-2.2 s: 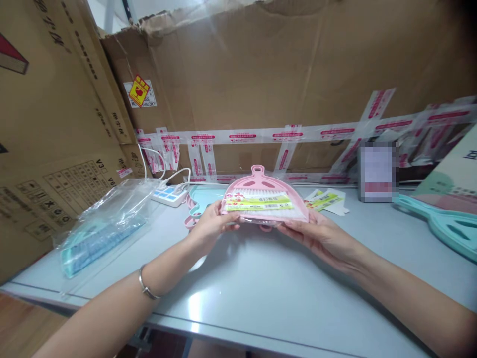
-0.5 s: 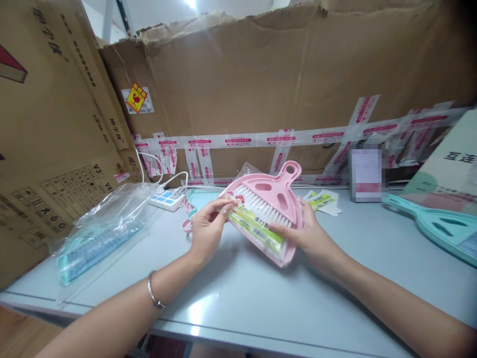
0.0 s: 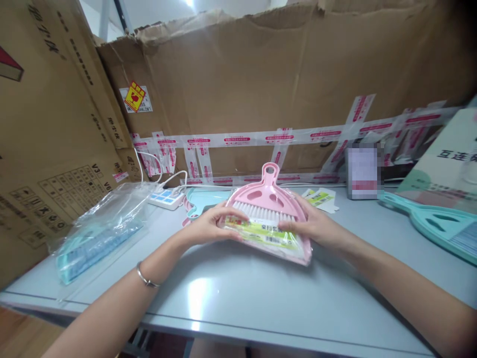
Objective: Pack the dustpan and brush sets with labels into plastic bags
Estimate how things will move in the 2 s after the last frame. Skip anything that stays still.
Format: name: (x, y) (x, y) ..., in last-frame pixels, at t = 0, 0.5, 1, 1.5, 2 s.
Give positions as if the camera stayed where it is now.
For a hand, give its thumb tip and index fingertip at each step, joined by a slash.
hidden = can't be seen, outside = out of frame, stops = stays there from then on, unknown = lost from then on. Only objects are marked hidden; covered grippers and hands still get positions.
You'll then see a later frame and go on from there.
bagged pink dustpan and brush set: (267, 217) (260, 203) (252, 198) (250, 197) (250, 195)
left hand: (244, 239)/(249, 222) (247, 226)/(246, 216) (240, 215)/(238, 210) (238, 215)/(234, 212) (236, 212)/(233, 196)
right hand: (276, 223)/(276, 193) (268, 243)/(271, 243) (277, 241)/(276, 241) (281, 215)/(298, 222) (275, 211)/(281, 206)

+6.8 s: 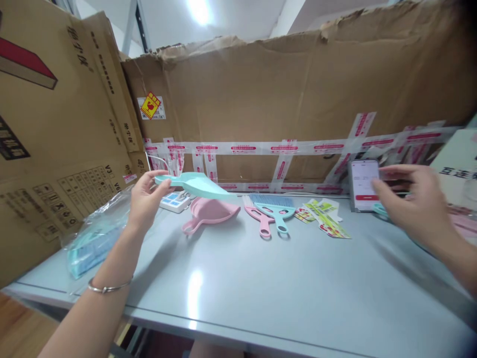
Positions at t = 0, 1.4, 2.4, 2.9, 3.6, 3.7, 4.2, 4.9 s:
teal dustpan: (201, 186) (257, 235) (246, 234) (259, 241) (257, 242) (257, 241) (255, 237) (264, 226)
teal brush with blue bristles: (275, 209) (279, 206) (265, 233) (259, 233) (256, 234) (255, 233) (253, 229) (262, 219)
left hand: (174, 181)/(170, 172) (244, 218)/(245, 212) (241, 201)/(252, 211) (256, 219)/(255, 214) (251, 218)/(249, 222) (251, 218)/(248, 221) (246, 214)/(243, 221) (178, 184)/(171, 185)

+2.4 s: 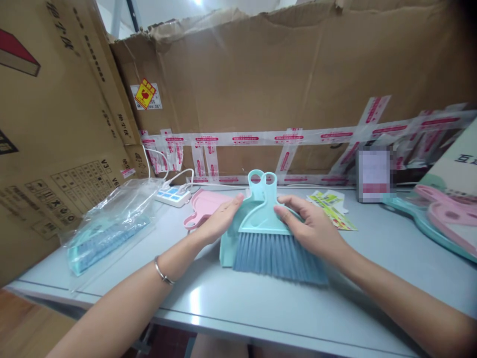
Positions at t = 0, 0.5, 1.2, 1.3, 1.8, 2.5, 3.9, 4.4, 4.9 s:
teal dustpan: (250, 229) (264, 235) (261, 236) (261, 235) (259, 231) (269, 220) (248, 200) (244, 193) (264, 203)
teal brush with blue bristles: (271, 227) (263, 227) (260, 227) (259, 227) (257, 223) (266, 212) (243, 196) (240, 189) (261, 196)
green and yellow paper label: (334, 214) (334, 214) (334, 214) (334, 214) (334, 214) (334, 214) (260, 197) (264, 192) (277, 214)
left hand: (245, 195)/(256, 204) (260, 213)/(259, 208) (255, 212)/(252, 215) (255, 211)/(252, 214) (250, 208)/(247, 214) (177, 178)/(170, 179) (240, 196)/(237, 191) (246, 202)/(237, 186) (191, 187)/(180, 172)
right hand: (278, 206)/(275, 207) (264, 202)/(270, 194) (247, 196)/(249, 203) (247, 195)/(250, 201) (264, 216)/(258, 212) (274, 207)/(273, 208) (253, 227)/(250, 202) (267, 215)/(282, 185) (268, 209)/(269, 203)

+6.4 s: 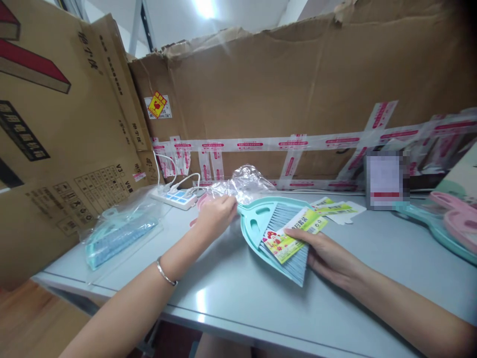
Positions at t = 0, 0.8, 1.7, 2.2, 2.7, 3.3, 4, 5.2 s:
teal dustpan: (276, 233) (271, 205) (257, 201) (263, 208) (261, 200) (262, 192) (262, 192) (253, 207)
teal brush with blue bristles: (271, 227) (266, 200) (255, 197) (262, 203) (259, 196) (260, 188) (260, 189) (250, 201)
green and yellow paper label: (295, 235) (282, 218) (263, 208) (265, 210) (262, 203) (261, 191) (261, 202) (255, 209)
clear plastic bag: (242, 186) (255, 181) (255, 195) (263, 210) (261, 207) (263, 199) (261, 195) (259, 216)
left hand: (234, 205)/(233, 210) (222, 185)/(230, 187) (248, 208)/(248, 200) (252, 211)/(252, 208) (251, 220)/(253, 203) (252, 216)/(243, 199) (243, 203)/(239, 193) (233, 197)/(239, 199)
right hand: (282, 230)/(279, 223) (272, 213)/(275, 203) (284, 212)/(304, 204) (283, 209)/(281, 210) (279, 214)/(280, 213) (285, 203)/(285, 214) (282, 211)/(285, 210) (285, 204)/(282, 205)

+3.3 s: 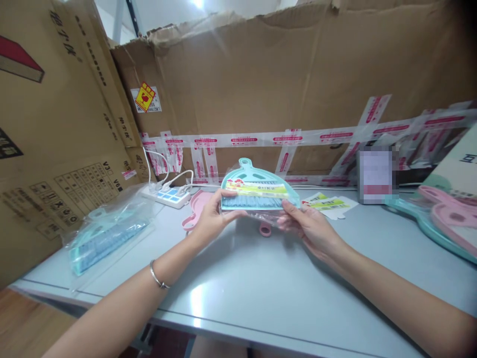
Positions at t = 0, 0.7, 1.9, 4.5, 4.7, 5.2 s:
teal dustpan: (256, 190) (256, 190) (247, 206) (434, 206) stops
teal brush with blue bristles: (254, 185) (256, 186) (244, 200) hidden (452, 204) (452, 204)
pink dustpan: (200, 206) (200, 206) (200, 206) (212, 206) (209, 202) (177, 206)
pink brush with white bristles: (265, 221) (265, 221) (265, 221) (265, 221) (264, 210) (259, 211)
green and yellow paper label: (256, 188) (255, 199) (249, 207) hidden hidden hidden
clear plastic bag: (257, 197) (256, 192) (253, 215) hidden (456, 211) (456, 211)
left hand: (246, 214)/(237, 197) (237, 201)/(233, 191) (227, 194)/(233, 196) (202, 223)/(188, 227) (192, 205)/(186, 207) (173, 170)/(173, 157)
right hand: (280, 200)/(280, 211) (277, 209)/(280, 208) (280, 201)/(277, 202) unknown

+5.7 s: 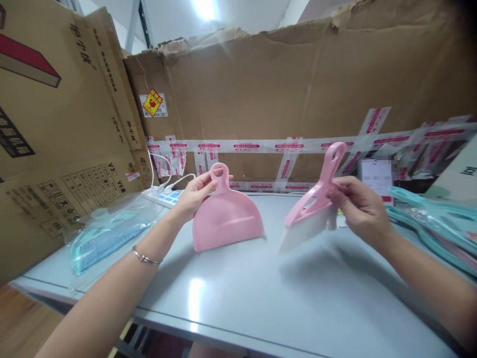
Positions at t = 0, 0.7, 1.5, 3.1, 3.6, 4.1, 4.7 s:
pink dustpan: (227, 218) (258, 229) (253, 239) (254, 233) (250, 232) (251, 233) (254, 224)
pink brush with white bristles: (312, 207) (268, 218) (255, 232) (253, 225) (248, 223) (248, 223) (250, 214)
green and yellow paper label: (331, 211) (331, 211) (331, 211) (317, 211) (313, 210) (294, 214) (259, 221)
left hand: (221, 181)/(225, 169) (258, 182)/(262, 174) (257, 195)/(250, 199) (251, 212)/(245, 214) (248, 211)/(244, 213) (248, 211)/(243, 213) (242, 196)/(247, 206)
right hand: (325, 191)/(322, 191) (282, 206)/(279, 210) (268, 216)/(257, 216) (325, 218)/(309, 210) (321, 217)/(317, 219) unknown

